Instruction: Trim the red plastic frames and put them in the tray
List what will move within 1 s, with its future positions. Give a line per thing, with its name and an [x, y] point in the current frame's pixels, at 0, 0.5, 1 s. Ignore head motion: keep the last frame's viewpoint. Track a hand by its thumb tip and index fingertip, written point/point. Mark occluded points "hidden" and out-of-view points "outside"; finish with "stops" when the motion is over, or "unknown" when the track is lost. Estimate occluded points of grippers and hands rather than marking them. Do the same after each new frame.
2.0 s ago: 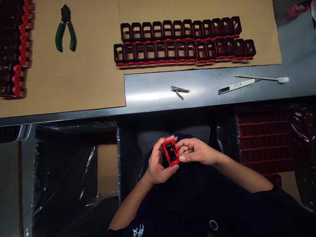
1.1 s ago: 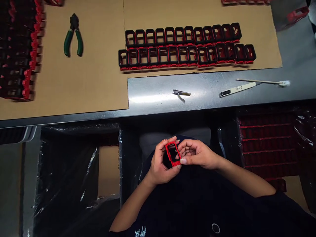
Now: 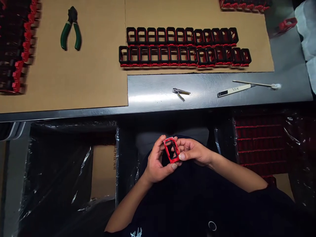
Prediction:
red and black plastic frame: [171, 150] [160, 145] [113, 157]
left hand: [176, 166]/[165, 136] [158, 158]/[151, 133] [114, 151]/[112, 152]
right hand: [178, 157]/[173, 151] [171, 154]/[172, 151] [169, 138]/[173, 137]

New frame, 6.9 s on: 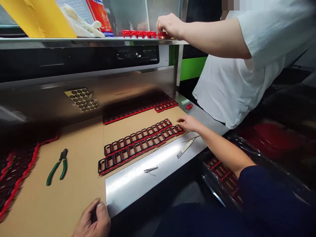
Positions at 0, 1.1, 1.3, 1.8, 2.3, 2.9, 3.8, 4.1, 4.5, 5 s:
red and black plastic frame: [181, 128] [178, 175] [165, 234] [168, 225] [169, 229] [171, 232] [166, 232] [165, 233] [166, 236] outside
red and black plastic frame: [176, 130] [175, 167] [158, 218] outside outside outside outside outside outside outside
right hand: [181, 122]/[177, 121] [182, 179]/[181, 175] outside [163, 222]/[156, 218] [166, 219]/[156, 219] [169, 220]/[169, 230] outside outside [174, 235]/[171, 227] outside

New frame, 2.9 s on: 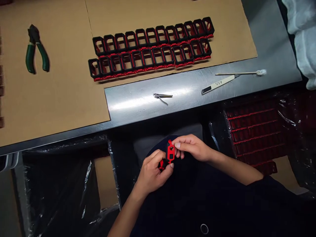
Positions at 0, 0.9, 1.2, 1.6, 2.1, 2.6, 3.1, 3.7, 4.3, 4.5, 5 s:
red and black plastic frame: [170, 153] [167, 152] [166, 152] [166, 155] [174, 158] [170, 159] [171, 156] [169, 155] [150, 162] [155, 165] [170, 167]
red and black plastic frame: [162, 164] [157, 164] [157, 163] [158, 163] [162, 168] [159, 165] [159, 163] [162, 163] [144, 172] [149, 175] [160, 174]
metal nail clipper: [162, 97] [162, 97] [162, 97] [162, 97] [162, 97] [162, 97] [162, 97] [162, 97] [162, 98] [164, 99] [183, 165]
left hand: [170, 162]/[168, 166] [173, 166]/[167, 147] [172, 162]/[163, 151] [171, 162]/[154, 142] [173, 165]/[156, 152] [183, 176]/[152, 145] [179, 173]/[154, 140] [170, 162]/[163, 142] [157, 181]/[144, 149] [164, 181]/[147, 150] [173, 174]/[163, 154]
right hand: [172, 146]/[169, 151] [172, 164]/[170, 162] [170, 163]/[171, 162] [175, 157]/[173, 150] [178, 164]/[176, 160] [175, 153]/[163, 154] [175, 150]/[168, 152] [169, 159]/[169, 155] [162, 103]/[167, 93] [165, 102]/[168, 95] [188, 170]/[185, 169]

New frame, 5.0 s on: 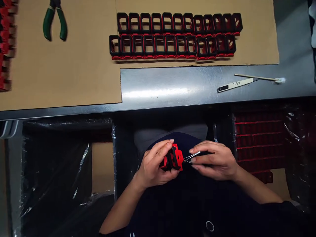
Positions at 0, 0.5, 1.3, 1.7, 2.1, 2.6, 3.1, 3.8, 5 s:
red and black plastic frame: [176, 157] [176, 154] [176, 152] [176, 152] [168, 154] [165, 157] [166, 158] [164, 156] [167, 151]
red and black plastic frame: [165, 163] [165, 160] [166, 158] [166, 159] [160, 160] [157, 163] [160, 163] [157, 160] [161, 156]
metal nail clipper: [191, 157] [189, 156] [189, 155] [189, 158] [186, 151] [186, 134] [191, 101] [192, 90] [192, 90]
left hand: [177, 166]/[173, 142] [179, 162]/[173, 139] [180, 163]/[174, 140] [182, 169]/[174, 140] [177, 166]/[164, 144] [176, 168]/[157, 148] [176, 167]/[154, 146] [175, 172]/[157, 143] [178, 165]/[162, 138]
right hand: [195, 163]/[192, 162] [187, 166]/[187, 165] [188, 165]/[186, 163] [189, 165]/[185, 164] [189, 158]/[187, 157] [186, 141]/[188, 140] [191, 108]/[193, 108] [192, 120]/[192, 120] [174, 158]/[170, 151]

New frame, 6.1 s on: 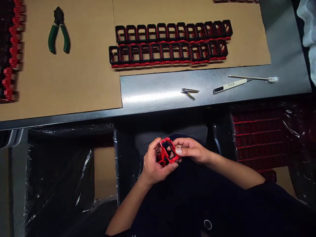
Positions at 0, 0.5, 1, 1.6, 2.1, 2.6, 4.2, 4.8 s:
red and black plastic frame: [169, 150] [169, 148] [170, 145] [176, 146] [179, 143] [181, 144] hidden hidden
red and black plastic frame: [162, 158] [162, 156] [163, 150] [167, 148] [165, 148] [165, 148] [171, 139] [177, 140]
left hand: [178, 166]/[161, 138] [177, 160]/[161, 137] [176, 152]/[164, 135] [181, 154]/[170, 133] [174, 152]/[169, 136] [176, 152]/[171, 142] [181, 130]/[178, 128] [177, 155]/[176, 149]
right hand: [175, 152]/[169, 151] [174, 150]/[170, 148] [172, 156]/[172, 141] [181, 147]/[172, 140] [179, 151]/[177, 135] [182, 154]/[185, 129] [302, 167]/[298, 166] [171, 135]/[167, 132]

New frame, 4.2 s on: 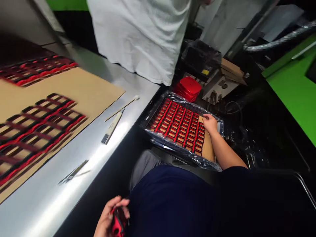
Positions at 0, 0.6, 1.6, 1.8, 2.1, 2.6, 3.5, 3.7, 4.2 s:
red and black plastic frame: [118, 222] [119, 224] [120, 236] [125, 225] outside outside outside outside outside
left hand: [118, 201]/[121, 194] [132, 236]/[126, 235] outside outside/[121, 226] outside/[118, 230] [138, 236]/outside outside outside outside
right hand: [202, 115]/[202, 115] [107, 229]/[100, 231] outside/[123, 233] outside outside [128, 220]/outside [121, 230]/[128, 230] [124, 231]/[122, 234] outside

